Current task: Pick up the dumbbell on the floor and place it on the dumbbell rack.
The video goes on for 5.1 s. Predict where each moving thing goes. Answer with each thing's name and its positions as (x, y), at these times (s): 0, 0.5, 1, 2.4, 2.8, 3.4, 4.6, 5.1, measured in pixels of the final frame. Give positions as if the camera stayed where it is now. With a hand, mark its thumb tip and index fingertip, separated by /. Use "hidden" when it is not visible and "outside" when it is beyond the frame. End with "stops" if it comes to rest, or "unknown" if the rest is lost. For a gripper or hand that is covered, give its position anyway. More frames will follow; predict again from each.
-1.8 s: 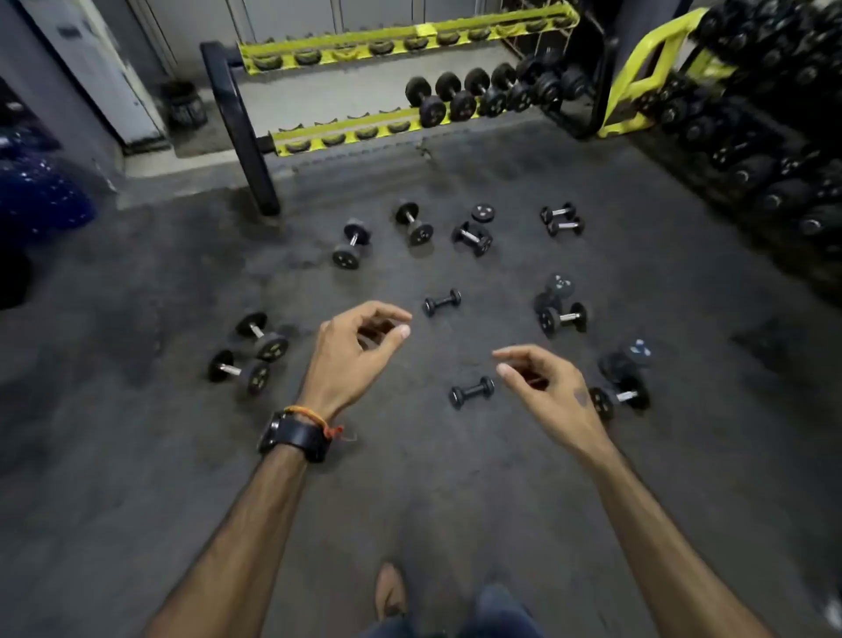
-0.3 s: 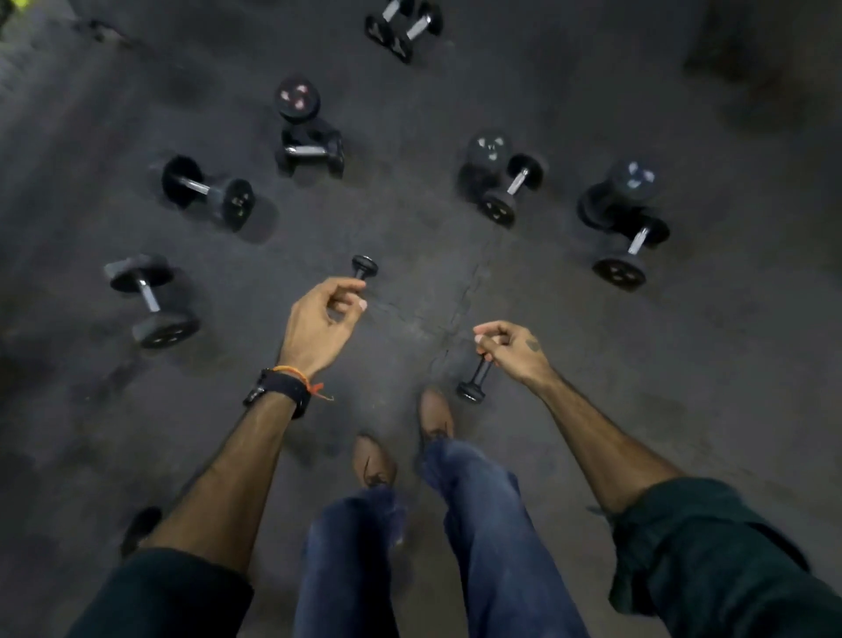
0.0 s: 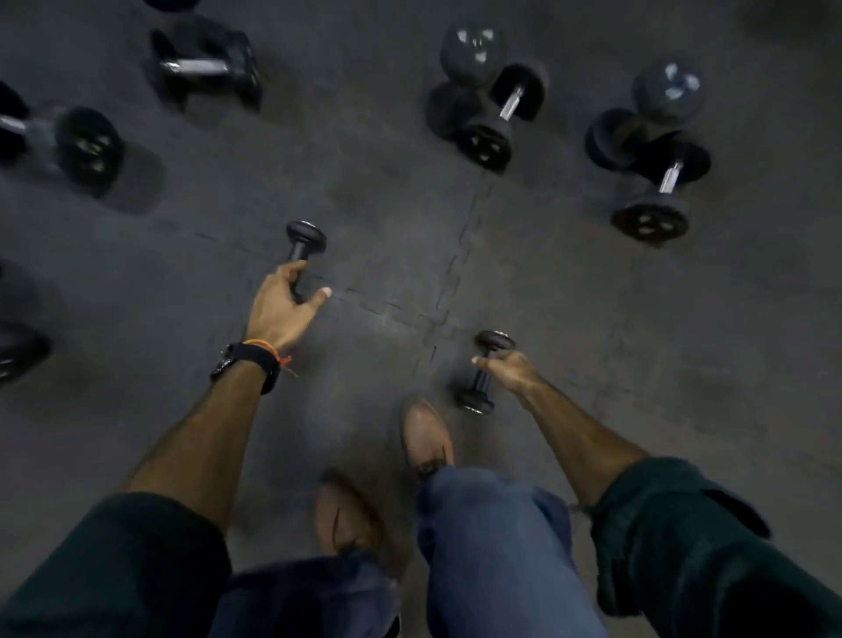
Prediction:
small all-black dumbbell: (299, 258) (302, 254) (167, 297) hidden hidden hidden hidden hidden
small all-black dumbbell: (484, 374) (453, 340) (434, 270) hidden hidden hidden hidden hidden
left hand: (330, 291)/(307, 270) (331, 266)/(297, 259) (196, 243)/(156, 285) unknown
right hand: (473, 363)/(487, 367) (439, 329)/(442, 336) (389, 255)/(396, 260) unknown

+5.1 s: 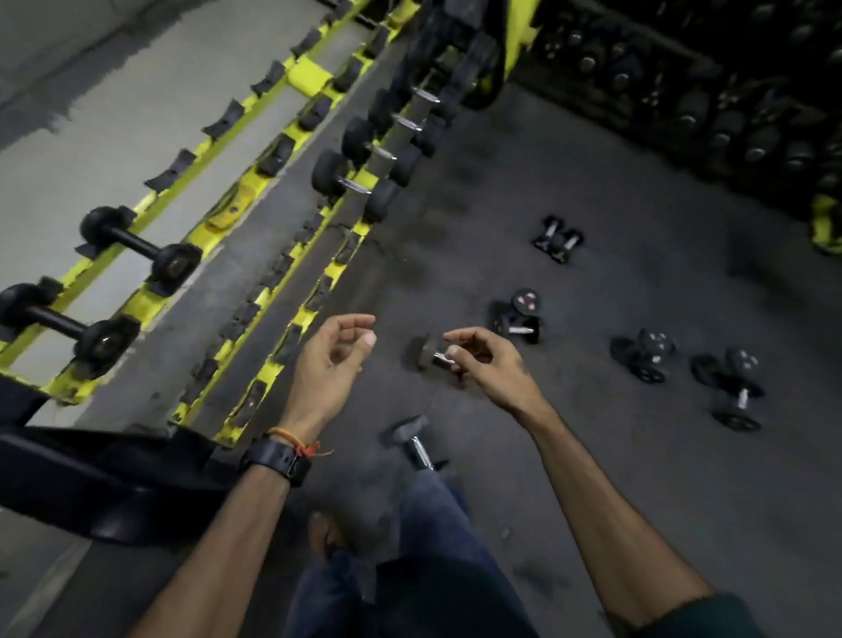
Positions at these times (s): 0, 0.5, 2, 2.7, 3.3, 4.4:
small chrome-handled dumbbell: (547, 234) (547, 234) (547, 234) (547, 234) (556, 225) (636, 242)
small chrome-handled dumbbell: (567, 246) (567, 246) (567, 246) (567, 246) (585, 235) (655, 189)
left hand: (373, 334)/(373, 321) (667, 354)/(666, 340) (731, 152)/(735, 145) (588, 200)/(577, 198) (565, 219)/(561, 222) (637, 218)/(664, 223)
right hand: (453, 351)/(446, 342) (718, 368)/(709, 359) (738, 169)/(735, 166) (598, 214)/(598, 214) (582, 227)/(583, 227) (647, 185)/(667, 179)

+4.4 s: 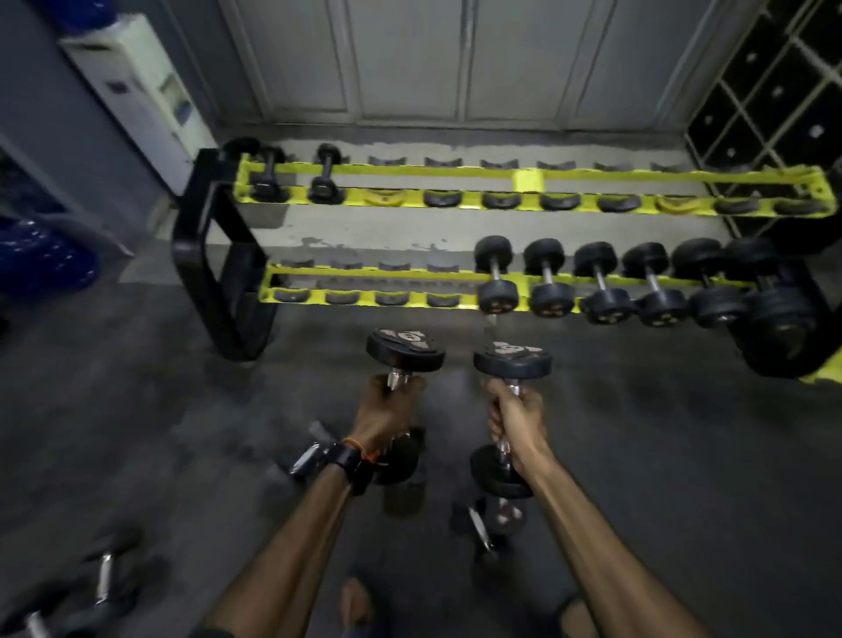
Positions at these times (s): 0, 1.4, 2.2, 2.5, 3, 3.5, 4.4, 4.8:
small chrome-handled dumbbell: (397, 401) (238, 154) (310, 117) (361, 148) (383, 177) (384, 181) (375, 164) (375, 164)
small chrome-handled dumbbell: (508, 418) (301, 166) (363, 121) (407, 147) (444, 174) stops
left hand: (422, 385)/(413, 403) (248, 142)/(246, 149) (318, 105)/(311, 106) (366, 136)/(362, 138) (389, 163)/(387, 168) (391, 164)/(385, 173) (329, 159)/(336, 157) (269, 245)/(279, 247)
right hand: (487, 390)/(502, 405) (279, 145)/(305, 148) (357, 102)/(355, 106) (399, 124)/(401, 139) (434, 153)/(441, 167) (430, 161)/(440, 173) (338, 174)/(341, 175) (272, 278)/(278, 275)

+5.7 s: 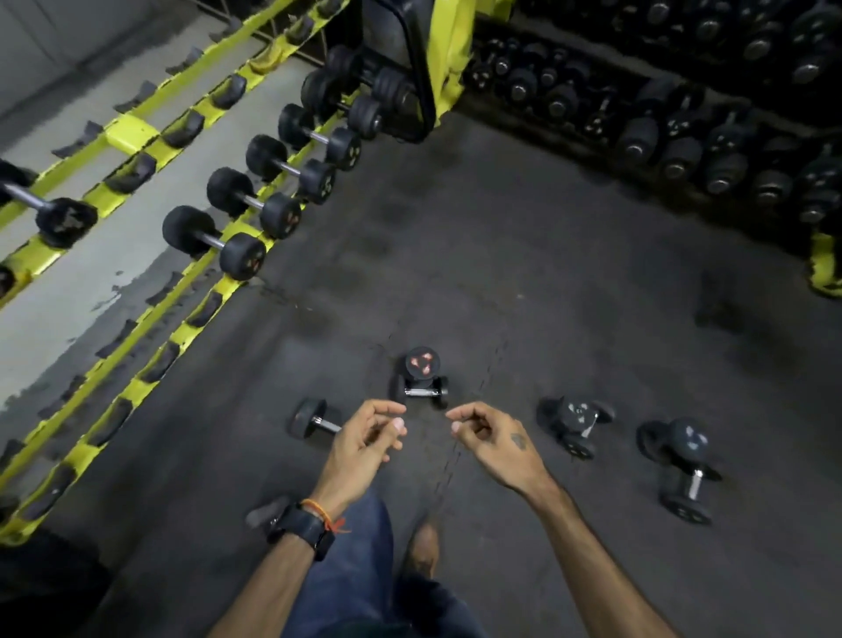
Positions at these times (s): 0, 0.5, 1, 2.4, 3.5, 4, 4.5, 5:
black dumbbell with red end markings: (420, 366) (420, 366) (420, 366) (436, 391) (437, 392) (437, 398) (436, 405) (417, 360)
black dumbbell with red end markings: (421, 392) (421, 392) (421, 392) (457, 371) (478, 382) (480, 379) (481, 375) (477, 321)
left hand: (396, 425)/(401, 414) (396, 361)/(398, 354) (409, 373)/(410, 374) (417, 385)/(431, 379) (427, 378)/(435, 381) unknown
right hand: (458, 430)/(450, 424) (439, 359)/(432, 356) (422, 371)/(415, 351) (442, 371)/(445, 373) (497, 369)/(477, 380) unknown

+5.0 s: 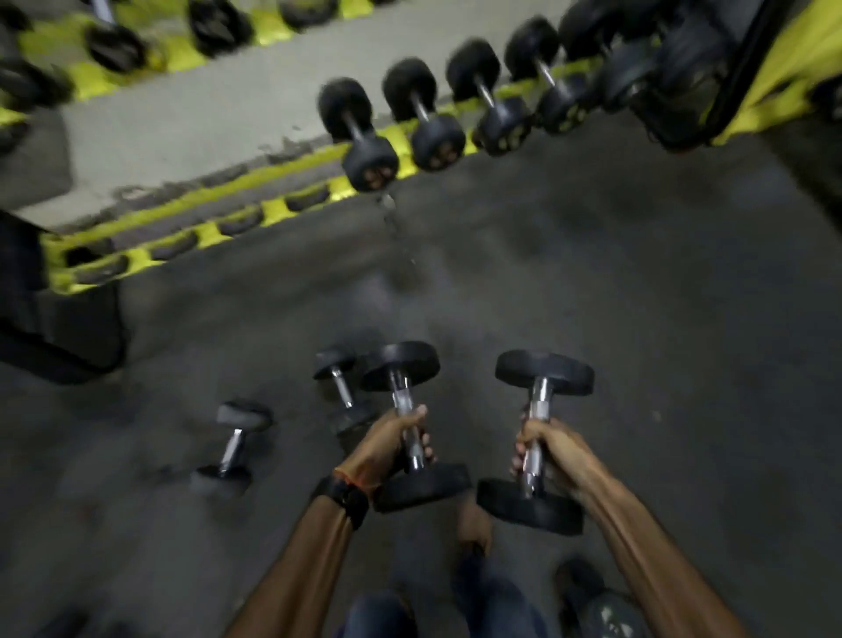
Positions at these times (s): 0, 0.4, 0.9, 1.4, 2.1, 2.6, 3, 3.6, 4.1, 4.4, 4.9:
black dumbbell with red end markings: (410, 425) (247, 347) (139, 9) outside outside outside stops
black dumbbell with red end markings: (537, 441) (414, 302) outside outside outside outside stops
left hand: (422, 419)/(416, 423) (252, 288)/(247, 324) outside outside outside outside outside outside (174, 262)/(190, 250) (27, 625)/(49, 593) outside
right hand: (522, 443)/(524, 429) (354, 268)/(381, 281) outside outside outside outside outside outside (320, 230)/(310, 234) (227, 478)/(210, 480) outside

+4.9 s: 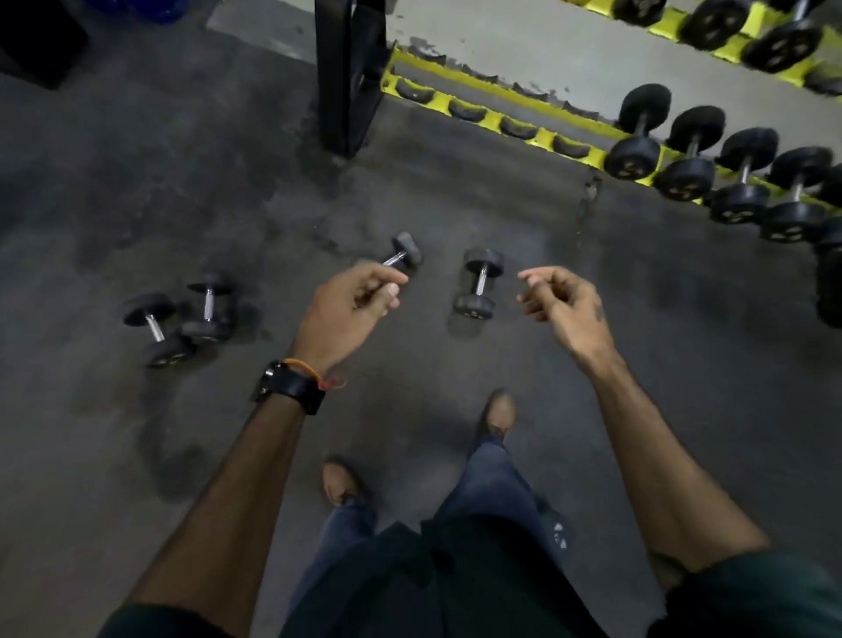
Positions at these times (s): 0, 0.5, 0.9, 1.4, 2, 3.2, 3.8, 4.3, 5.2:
large dumbbell with yellow end markings: (157, 329) (157, 329) (157, 329) (157, 329) (157, 329) (157, 328) (163, 325) (170, 323) (189, 339)
left hand: (391, 292)/(401, 285) (302, 316)/(312, 311) (290, 279)/(293, 270) (318, 306)/(321, 298) (224, 320)/(229, 314) (159, 364)/(149, 346) (176, 349)/(165, 336) (179, 355)/(167, 339) (175, 352)/(171, 339)
right hand: (537, 283)/(522, 281) (447, 314)/(435, 313) (343, 299)/(347, 297) (355, 289)/(370, 268) (244, 318)/(241, 301) (200, 340)/(204, 321) (224, 338)/(224, 321) (180, 354)/(178, 334) (173, 349)/(169, 335)

